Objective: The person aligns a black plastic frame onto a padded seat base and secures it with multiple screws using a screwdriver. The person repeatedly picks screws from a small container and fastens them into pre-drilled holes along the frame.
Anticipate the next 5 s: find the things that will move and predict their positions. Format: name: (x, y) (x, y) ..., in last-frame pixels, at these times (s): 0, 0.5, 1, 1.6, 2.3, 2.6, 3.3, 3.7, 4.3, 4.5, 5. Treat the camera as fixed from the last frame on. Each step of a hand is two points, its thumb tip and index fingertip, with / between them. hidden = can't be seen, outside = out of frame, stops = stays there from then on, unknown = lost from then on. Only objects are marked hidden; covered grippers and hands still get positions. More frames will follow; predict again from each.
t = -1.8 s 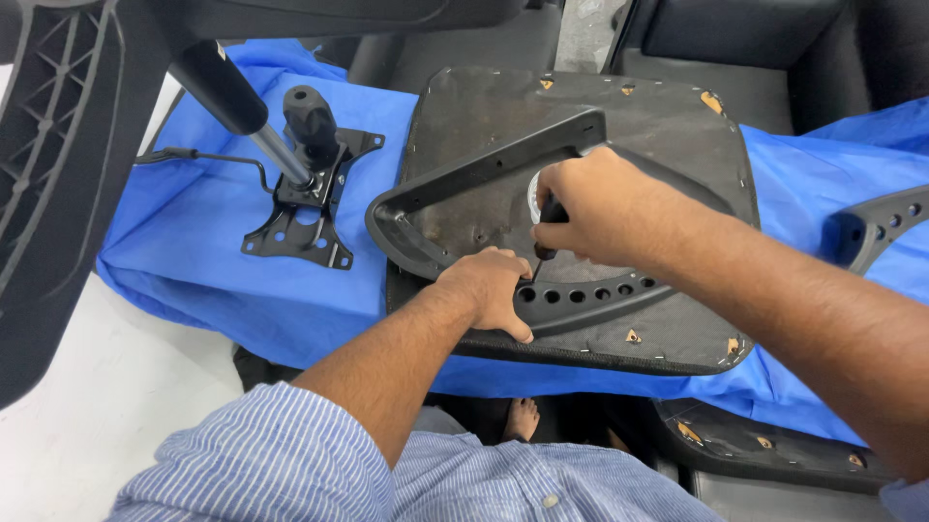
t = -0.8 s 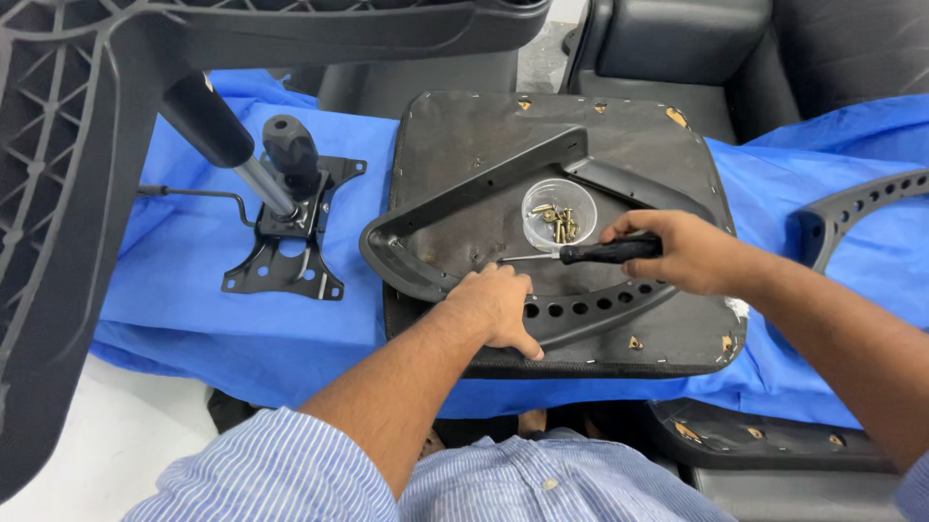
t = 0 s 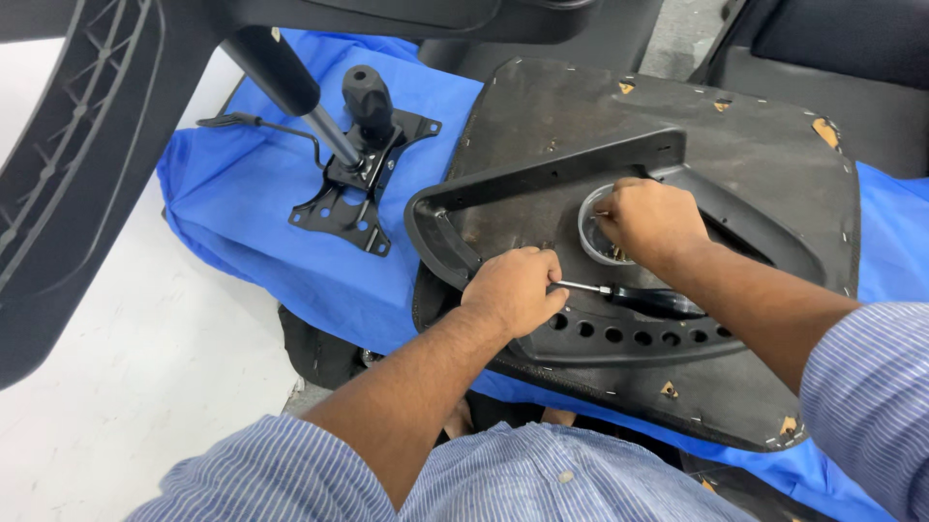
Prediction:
black plastic armrest frame: (555, 173) (553, 176) (550, 184) (567, 171) (551, 186) (542, 197) (545, 207) (544, 209) (541, 219) (540, 222) (549, 212)
left hand: (563, 295)/(552, 280) (567, 300)/(555, 291) (551, 314)/(545, 292) (527, 355)/(528, 277) (524, 321)/(522, 300) (523, 334)/(517, 324) (539, 348)/(520, 337) (551, 340)/(508, 339) (562, 334)/(528, 345) (568, 340)/(532, 348) (583, 340)/(552, 337)
right hand: (602, 222)/(601, 214) (585, 225)/(592, 224) (600, 219)/(605, 210) (665, 303)/(670, 302) (700, 271)/(712, 267) (698, 268)/(710, 266) (587, 316)/(593, 308) (581, 319)/(589, 312) (581, 328)/(588, 322) (581, 330)/(588, 322) (593, 318)/(602, 308)

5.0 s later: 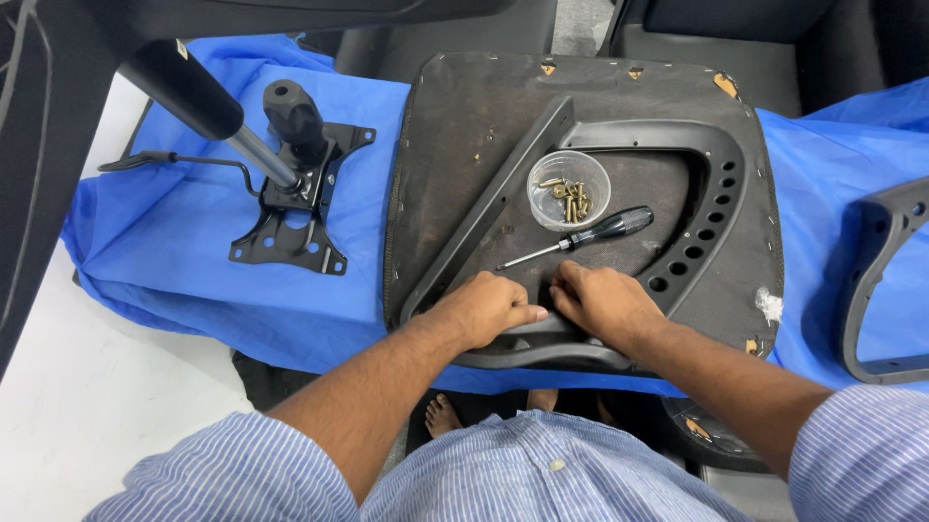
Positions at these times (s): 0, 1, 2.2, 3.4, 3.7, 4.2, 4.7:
black plastic armrest frame: (496, 197) (505, 178) (506, 183) (505, 181) (511, 183) stops
black-handled screwdriver: (579, 239) (579, 239) (579, 239) (578, 249) (566, 265) (585, 223) (597, 209)
left hand: (547, 316)/(518, 318) (513, 369)/(498, 292) (520, 366)/(493, 293) (513, 359)/(496, 294) (510, 353)/(498, 290) stops
right hand: (554, 293)/(562, 283) (540, 272)/(543, 268) (521, 296)/(522, 290) (592, 250)/(587, 214) (602, 261)/(587, 202) (622, 224)/(589, 141) (597, 173)/(595, 164)

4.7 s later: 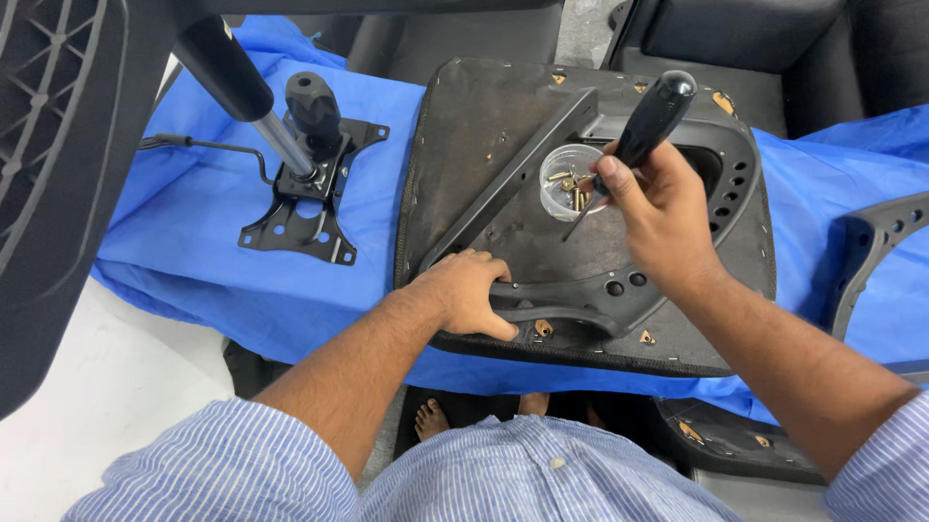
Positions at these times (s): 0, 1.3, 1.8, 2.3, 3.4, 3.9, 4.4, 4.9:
black-handled screwdriver: (627, 151) (537, 226) (571, 219) (573, 213) (587, 211) (601, 195) (595, 199) (599, 216)
left hand: (509, 338)/(503, 281) (512, 338)/(509, 278) (511, 338)/(512, 280) (512, 337)/(509, 278) (520, 339)/(504, 274) (506, 287)/(497, 266) stops
right hand: (604, 164)/(602, 157) (521, 258)/(520, 231) (546, 241)/(550, 219) (547, 235)/(552, 216) (559, 227)/(563, 213) (580, 203)/(586, 192) (572, 203)/(578, 194) (578, 235)/(574, 223)

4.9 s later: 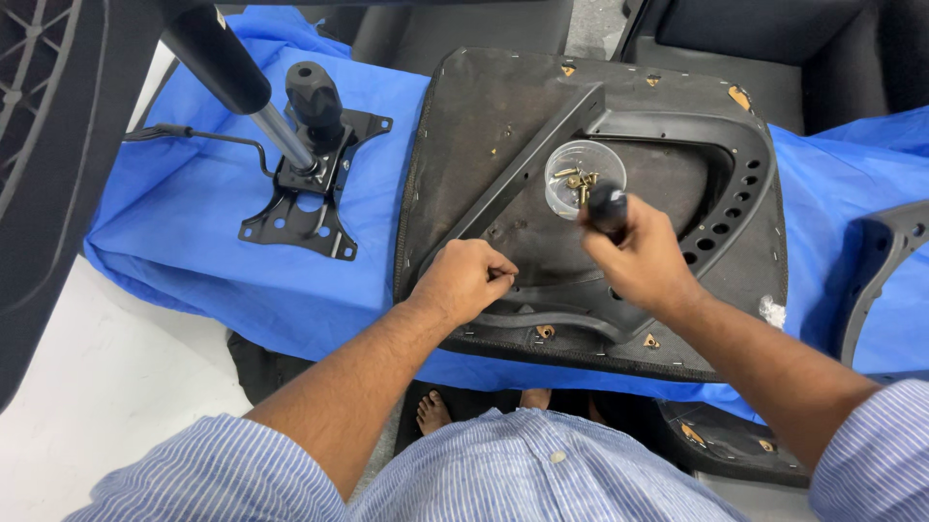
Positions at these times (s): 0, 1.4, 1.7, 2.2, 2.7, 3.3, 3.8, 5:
black-handled screwdriver: (607, 215) (538, 254) (545, 256) (550, 246) (535, 252) (530, 247) (526, 250) (627, 207)
left hand: (512, 280)/(514, 271) (512, 306)/(508, 285) (517, 305)/(508, 295) (521, 305)/(508, 300) (508, 301)/(511, 294) (512, 296)/(513, 281) (518, 289)/(515, 294) (515, 290)/(511, 290)
right hand: (584, 233)/(581, 221) (536, 287)/(542, 284) (545, 290)/(548, 286) (544, 282)/(550, 280) (538, 291)/(539, 287) (530, 289)/(531, 281) (525, 293)/(533, 281) (592, 211)/(598, 201)

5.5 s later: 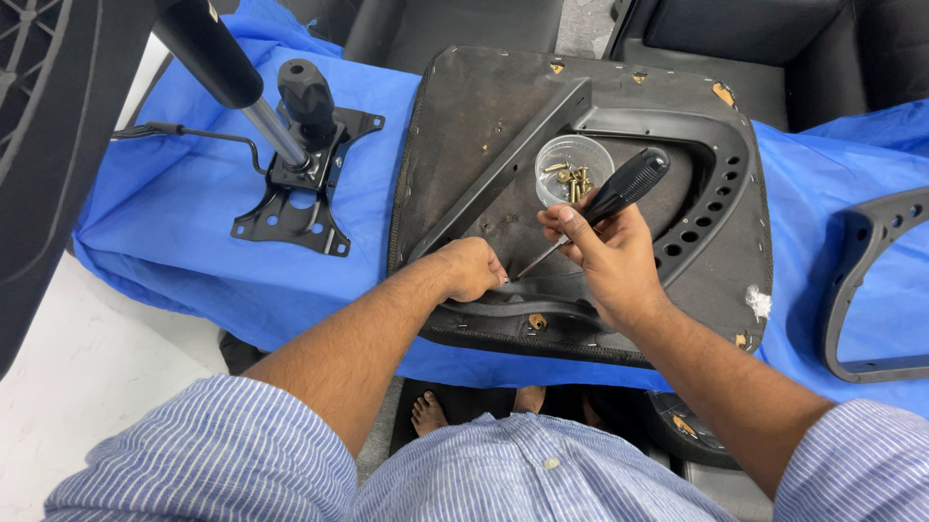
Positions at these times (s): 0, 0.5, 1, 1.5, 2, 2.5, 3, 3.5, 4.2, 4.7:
black-handled screwdriver: (601, 206) (578, 209) (556, 217) (542, 204) (515, 215) (492, 229) (514, 216) (559, 182) (571, 181) (566, 202)
left hand: (504, 283)/(502, 283) (504, 283)/(501, 284) (498, 327)/(494, 282) (512, 326)/(495, 266) (509, 328)/(500, 263) (510, 323)/(518, 267) (507, 329)/(508, 273) (513, 328)/(504, 269) (511, 320)/(496, 260) (510, 320)/(500, 265)
right hand: (567, 210)/(576, 203) (544, 218)/(552, 209) (523, 238)/(528, 221) (533, 225)/(522, 209) (503, 251)/(501, 219) (497, 262)/(501, 227) (510, 246)/(511, 221) (539, 209)/(539, 187) (550, 198)/(553, 185) (538, 225)/(546, 202)

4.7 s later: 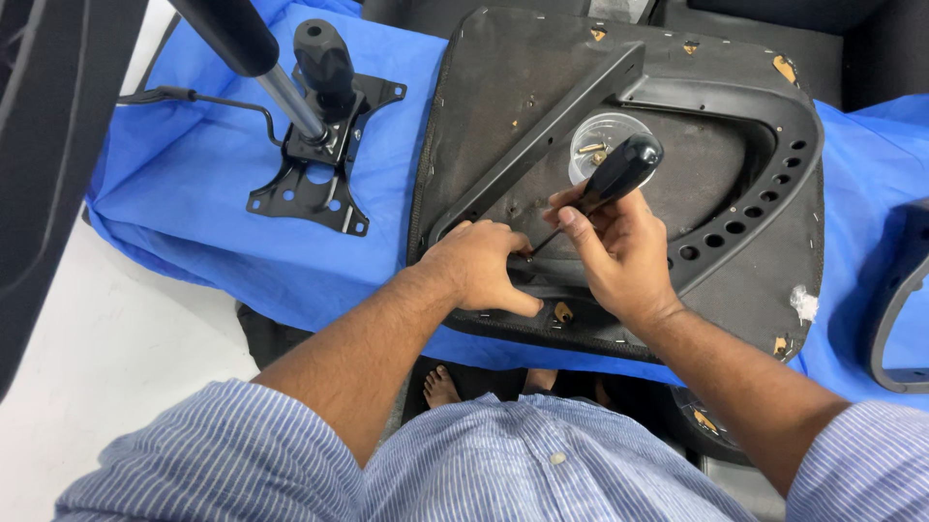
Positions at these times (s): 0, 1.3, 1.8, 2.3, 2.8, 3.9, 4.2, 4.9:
black-handled screwdriver: (597, 191) (610, 305) (609, 302) (605, 291) (580, 229) (537, 224) (533, 231) (534, 220)
left hand: (528, 314)/(519, 254) (530, 320)/(524, 257) (529, 317)/(524, 273) (528, 317)/(523, 273) (528, 325)/(522, 259) (524, 324)/(520, 266) (519, 322)/(521, 267) (523, 324)/(529, 271)
right hand: (565, 215)/(574, 191) (559, 285)/(561, 279) (558, 282)/(559, 274) (551, 275)/(557, 268) (542, 246)/(542, 236) (513, 257)/(516, 232) (523, 259)/(513, 228) (514, 254)/(518, 228)

